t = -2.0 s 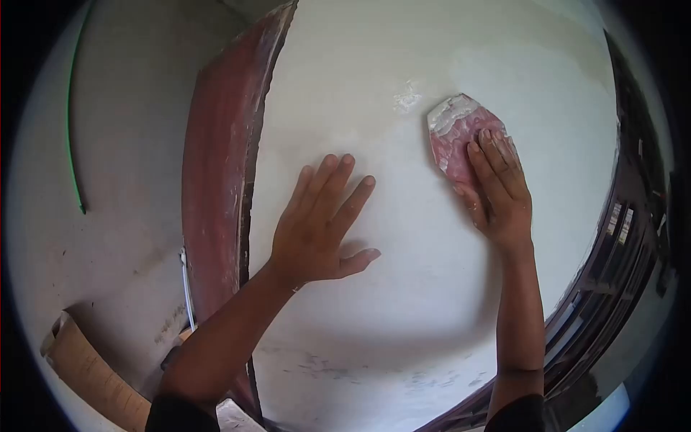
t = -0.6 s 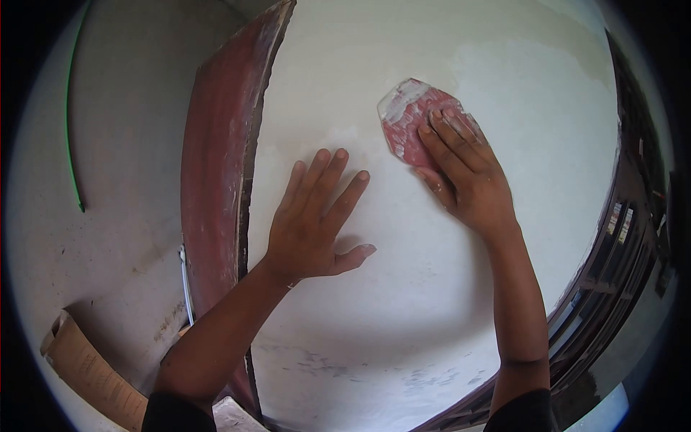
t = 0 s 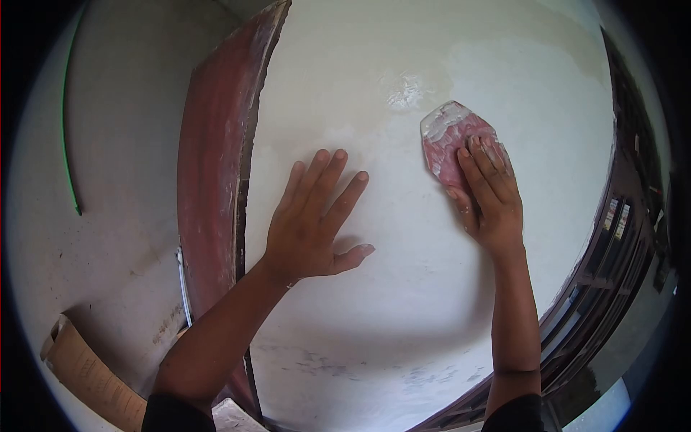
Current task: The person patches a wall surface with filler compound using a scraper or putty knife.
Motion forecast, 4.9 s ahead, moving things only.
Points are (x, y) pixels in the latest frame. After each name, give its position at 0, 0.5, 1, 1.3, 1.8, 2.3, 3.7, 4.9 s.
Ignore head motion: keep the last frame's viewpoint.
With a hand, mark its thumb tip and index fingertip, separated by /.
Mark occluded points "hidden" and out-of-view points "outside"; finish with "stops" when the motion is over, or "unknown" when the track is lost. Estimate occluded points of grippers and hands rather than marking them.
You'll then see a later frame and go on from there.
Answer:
red plastic putty scraper: (459, 146) (428, 102) (404, 96) (453, 134) (460, 139) (440, 116) outside outside
right hand: (450, 184)/(459, 147) (419, 146)/(426, 105) (405, 144)/(408, 100) (443, 181)/(454, 141) (450, 180)/(460, 143) (433, 158)/(441, 120) outside outside

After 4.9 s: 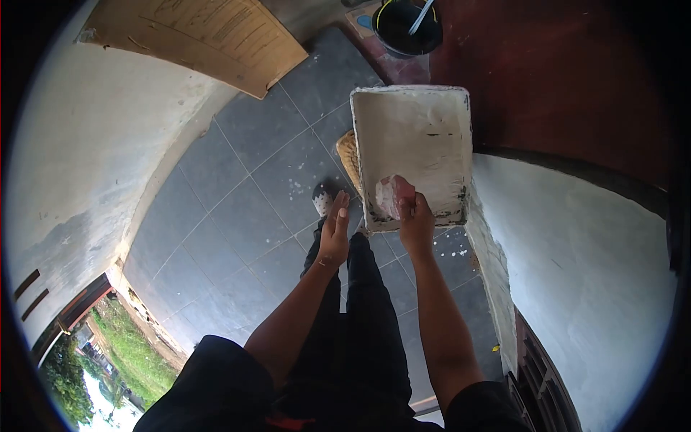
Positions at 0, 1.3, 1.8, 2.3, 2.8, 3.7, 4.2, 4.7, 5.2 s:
red plastic putty scraper: (395, 198) (388, 174) (392, 182) (395, 192) (411, 196) (435, 202) hidden hidden hidden
left hand: (342, 207)/(340, 193) (334, 185)/(356, 185) unknown
right hand: (402, 200)/(407, 200) (396, 176)/(397, 172) (399, 183)/(400, 184) (404, 192)/(403, 192) (419, 204)/(418, 186) (475, 205)/(445, 182) unknown

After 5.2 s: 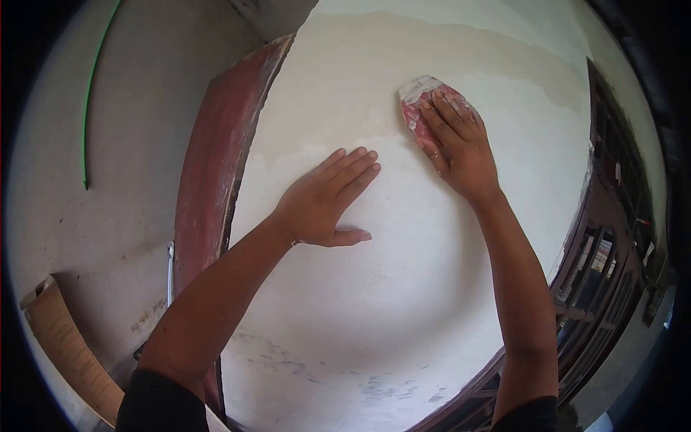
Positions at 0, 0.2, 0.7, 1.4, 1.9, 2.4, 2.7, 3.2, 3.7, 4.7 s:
red plastic putty scraper: (434, 111) (435, 116) (435, 109) (447, 140) (447, 143) (444, 145) (437, 109) (442, 118) (430, 108) (430, 122)
right hand: (421, 140)/(424, 105) (422, 142)/(424, 113) (421, 136)/(424, 105) (435, 167)/(438, 136) (435, 169)/(436, 139) (431, 170)/(433, 139) (426, 132)/(428, 101) (430, 142)/(434, 112) (421, 134)/(423, 103) (423, 152)/(422, 123)

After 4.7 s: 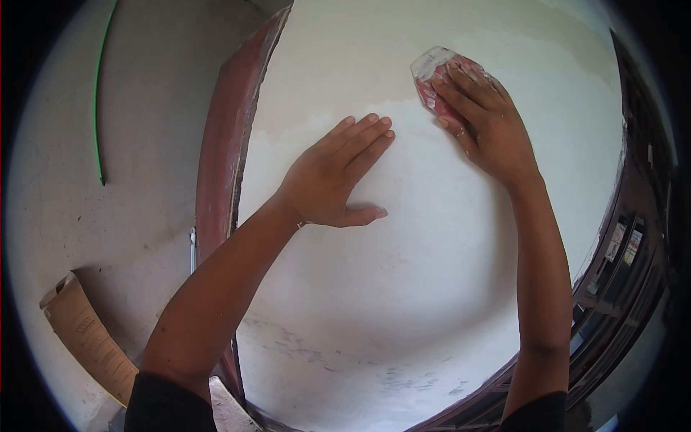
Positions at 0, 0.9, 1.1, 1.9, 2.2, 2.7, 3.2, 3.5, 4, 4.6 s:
red plastic putty scraper: (450, 83) (444, 78) (470, 114) (465, 82) (477, 71) (481, 78) (487, 81) (487, 89) (471, 70) (453, 79)
right hand: (445, 118)/(440, 85) (444, 108)/(439, 74) (460, 148)/(459, 112) (457, 114)/(456, 79) (466, 101)/(467, 65) (469, 104)/(473, 70) (471, 104)/(478, 70) (474, 111)/(480, 77) (462, 94)/(467, 59) (443, 105)/(443, 68)

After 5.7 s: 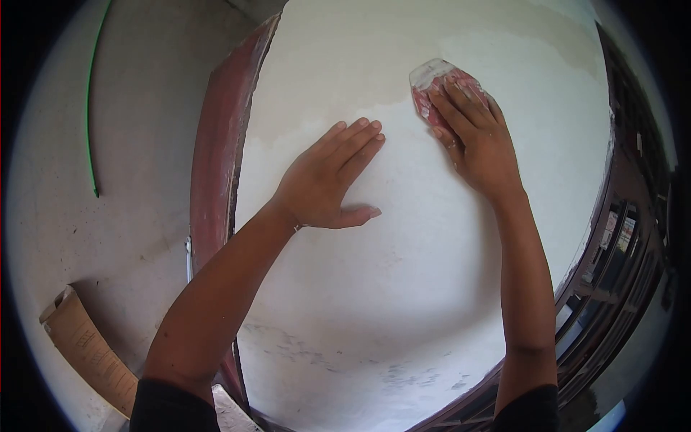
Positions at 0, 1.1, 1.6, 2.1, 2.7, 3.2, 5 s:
red plastic putty scraper: (446, 96) (470, 43) (511, 64) (495, 61) (485, 52) (473, 31) (488, 42)
right hand: (436, 125)/(436, 92) (489, 28)/(487, 38) (521, 52)/(516, 61) (507, 48)/(506, 66) (499, 43)/(493, 56) (487, 56)/(489, 32) (499, 41)/(501, 49)

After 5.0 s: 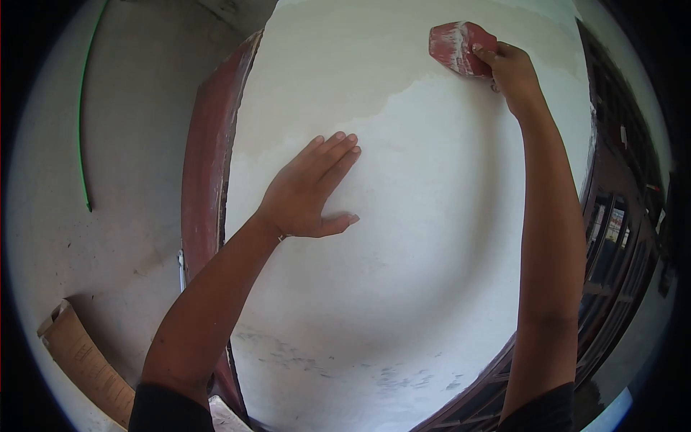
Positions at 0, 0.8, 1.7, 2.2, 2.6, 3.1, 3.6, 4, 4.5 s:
red plastic putty scraper: (463, 49) (457, 66) (467, 52) (441, 60) (461, 59) (451, 60) (441, 62) (446, 65) (471, 167)
right hand: (474, 47)/(477, 55) (471, 61)/(477, 68) (476, 49)/(475, 58) (454, 58)/(460, 66) (469, 57)/(471, 68) (464, 57)/(469, 64) (453, 59)/(463, 66) (458, 62)/(465, 72) (489, 173)/(484, 160)

